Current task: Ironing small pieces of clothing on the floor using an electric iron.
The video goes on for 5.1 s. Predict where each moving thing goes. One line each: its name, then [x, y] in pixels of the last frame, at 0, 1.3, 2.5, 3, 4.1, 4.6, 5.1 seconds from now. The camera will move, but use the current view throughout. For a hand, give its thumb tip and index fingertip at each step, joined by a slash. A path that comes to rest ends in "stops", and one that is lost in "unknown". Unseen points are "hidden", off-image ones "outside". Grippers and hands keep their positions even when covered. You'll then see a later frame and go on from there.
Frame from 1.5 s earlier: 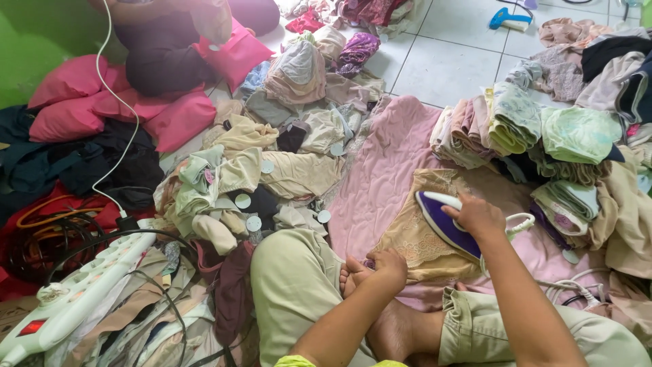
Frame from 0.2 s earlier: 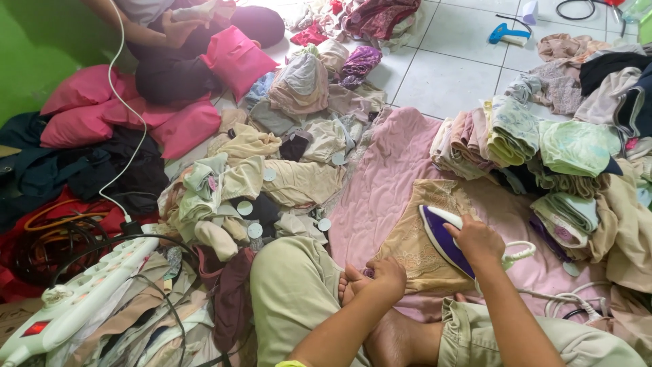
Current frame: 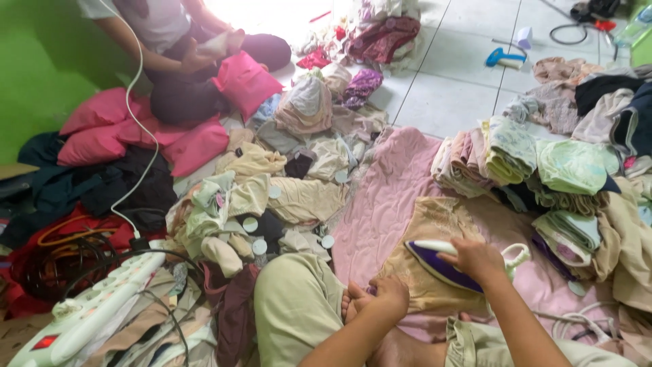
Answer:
purple and white electric iron: [450, 264] [448, 279] [445, 275] [447, 286] [448, 273] [447, 275] [465, 260]
beige lace underwear: [432, 257] [434, 255] [435, 252] [438, 252] [442, 241] [430, 242] [426, 247]
left hand: [396, 295]/[391, 284] [397, 289]/[393, 289] [398, 289]/[394, 289] [398, 289]/[395, 290] [397, 283]/[394, 276] [382, 262]/[376, 256] [383, 267]/[371, 261]
right hand: [441, 256]/[458, 249] [439, 275]/[454, 266] [438, 270]/[455, 262] [436, 281]/[452, 272] [442, 277]/[454, 263] [437, 274]/[451, 262] [457, 250]/[479, 250]

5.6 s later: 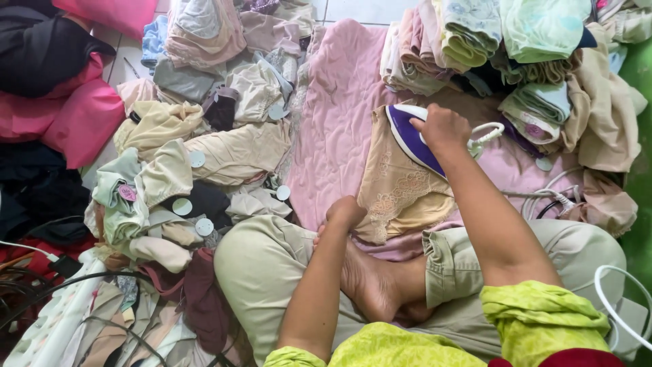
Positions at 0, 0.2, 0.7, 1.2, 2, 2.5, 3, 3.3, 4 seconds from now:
purple and white electric iron: [422, 138] [419, 143] [449, 188] [446, 213] [480, 205] stops
beige lace underwear: [401, 178] [403, 181] [403, 172] [401, 182] [405, 187] [407, 189] [411, 191] [410, 185] [411, 191]
left hand: [364, 211]/[353, 207] [367, 213]/[356, 210] [358, 215]/[351, 213] [348, 223]/[347, 220] [394, 243]/[395, 240] [387, 251]/[393, 243] [399, 247]/[396, 238] [390, 241]/[389, 233] [393, 251]/[392, 246]
right hand: [411, 122]/[434, 121] [405, 135]/[429, 129] [438, 186]/[455, 170] [441, 211]/[460, 199] [470, 197]/[494, 186] stops

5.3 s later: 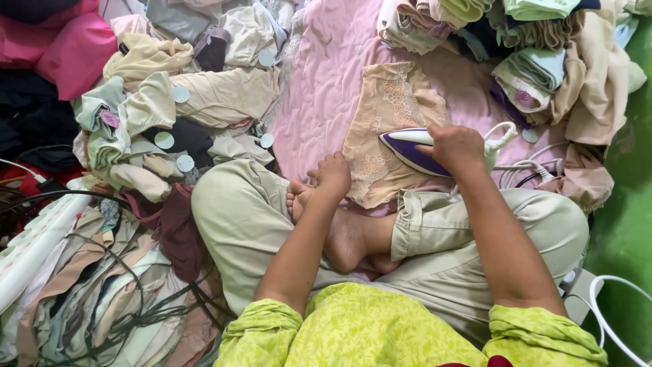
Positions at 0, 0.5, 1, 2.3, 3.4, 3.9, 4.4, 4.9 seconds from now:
purple and white electric iron: [426, 151] [426, 162] [449, 158] [420, 113] [475, 139] [494, 128] stops
beige lace underwear: [391, 128] [391, 134] [398, 141] [387, 138] [400, 137] [402, 138] [395, 135] [376, 127]
left hand: [339, 169]/[337, 162] [342, 167]/[336, 166] [363, 171]/[364, 160] [355, 168]/[359, 155] [358, 171]/[362, 156] [362, 178]/[362, 156] [357, 175]/[360, 161] [355, 178]/[353, 172]
right hand: [417, 149]/[437, 136] [417, 162]/[435, 150] [445, 149]/[464, 141] [414, 95]/[433, 96] [471, 124]/[494, 126] [476, 118]/[503, 102] [438, 160]/[447, 155] [356, 123]/[360, 113]

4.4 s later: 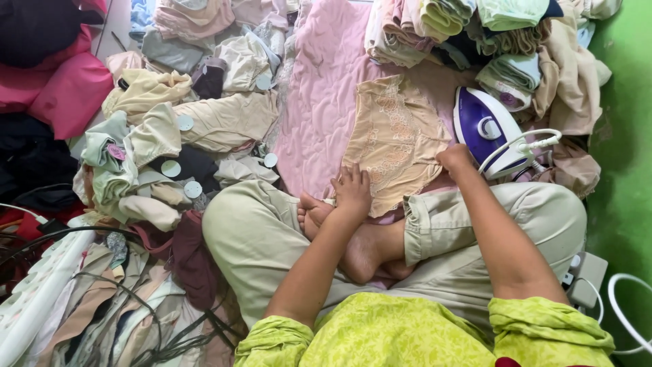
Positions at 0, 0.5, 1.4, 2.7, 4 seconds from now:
purple and white electric iron: [490, 133] [490, 133] [487, 134] [413, 135] [421, 157]
beige lace underwear: [395, 143] [377, 137] [376, 146] stops
left hand: [363, 186]/[364, 172] [361, 189]/[358, 183] [350, 156]/[343, 152] [347, 155]/[347, 161] [352, 154]/[347, 148]
right hand: [439, 163]/[448, 157] [357, 135]/[360, 125] [481, 128]/[509, 117] [416, 124]/[424, 116] [426, 158]/[422, 137]

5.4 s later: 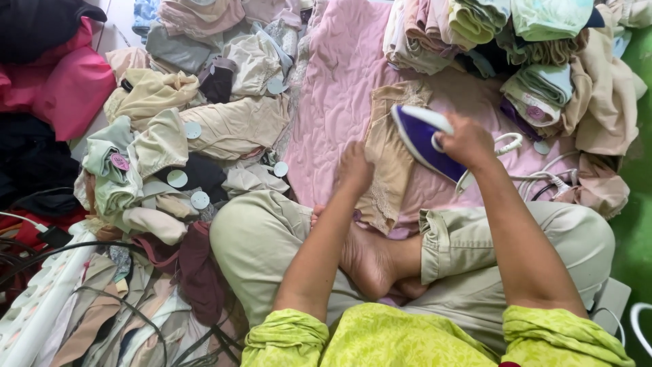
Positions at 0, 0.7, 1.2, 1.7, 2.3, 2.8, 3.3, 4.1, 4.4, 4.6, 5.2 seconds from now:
purple and white electric iron: [432, 141] [407, 188] [405, 190] [423, 172] [417, 123] [456, 131] [518, 158] [513, 155] stops
beige lace underwear: [389, 155] [391, 145] [392, 147] [390, 149] [388, 155] [388, 156] [388, 153] [392, 130] [394, 133] [392, 135] [383, 148]
left hand: [371, 165]/[361, 145] [346, 180]/[343, 176] [347, 184]/[342, 179] [359, 176]/[365, 166] [364, 170]/[362, 167] [362, 177]/[363, 167] [351, 192]/[346, 188] [348, 151]/[343, 147] [367, 165]/[357, 160] [363, 168]/[353, 167] [362, 159]/[357, 157]
right hand: [440, 137]/[446, 118] [417, 193]/[406, 177] [412, 198]/[400, 182] [431, 171]/[428, 150] [417, 113]/[422, 96] [459, 121]/[469, 109] [487, 148]/[489, 143] [416, 148]/[410, 151] [401, 174]/[408, 160] [404, 182]/[407, 161] [402, 191]/[406, 177]

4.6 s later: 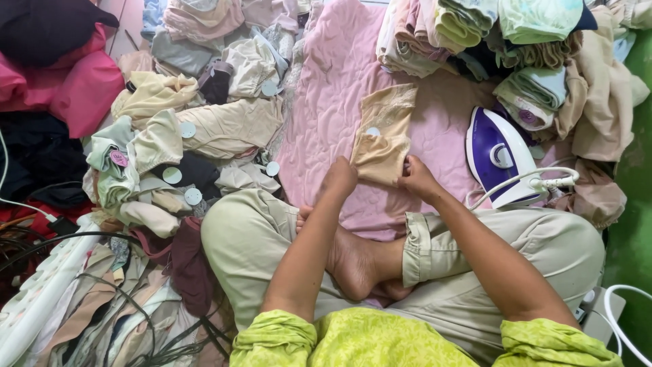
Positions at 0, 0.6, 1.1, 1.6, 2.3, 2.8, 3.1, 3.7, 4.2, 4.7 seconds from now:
purple and white electric iron: [501, 158] [501, 158] [501, 158] [501, 158] [441, 160] [399, 182] [406, 178] [398, 175] [428, 170] [405, 185]
beige lace underwear: [383, 137] [373, 149] [370, 150] [369, 151] [371, 149] stops
left hand: [354, 169]/[346, 168] [352, 160]/[348, 158] [345, 158]/[340, 160] [344, 160]/[340, 161] [345, 173]/[340, 175] [345, 172]/[339, 176] [348, 166]/[345, 150] [348, 158]/[347, 159] stops
right hand: [393, 183]/[398, 163] [390, 192]/[396, 178] [383, 191]/[395, 161] [381, 192]/[393, 162] [454, 166]/[452, 138] [413, 182]/[404, 161] [422, 177]/[413, 157] [416, 176]/[403, 156] [445, 171]/[437, 149] [420, 192]/[401, 173]

